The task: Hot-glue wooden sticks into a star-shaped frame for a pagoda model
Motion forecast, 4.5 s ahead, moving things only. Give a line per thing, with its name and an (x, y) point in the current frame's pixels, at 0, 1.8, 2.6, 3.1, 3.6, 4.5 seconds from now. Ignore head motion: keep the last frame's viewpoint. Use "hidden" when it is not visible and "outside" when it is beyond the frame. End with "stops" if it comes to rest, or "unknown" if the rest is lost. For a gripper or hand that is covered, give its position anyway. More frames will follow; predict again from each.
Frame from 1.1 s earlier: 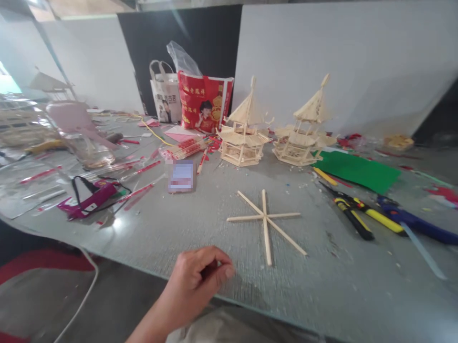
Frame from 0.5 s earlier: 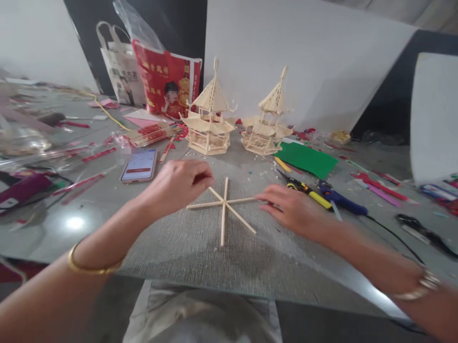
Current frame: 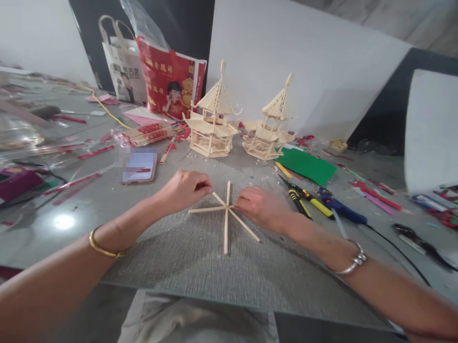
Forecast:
star-shaped wooden stick frame: (228, 208) (229, 201) (229, 201) (229, 201) (228, 199) (229, 190)

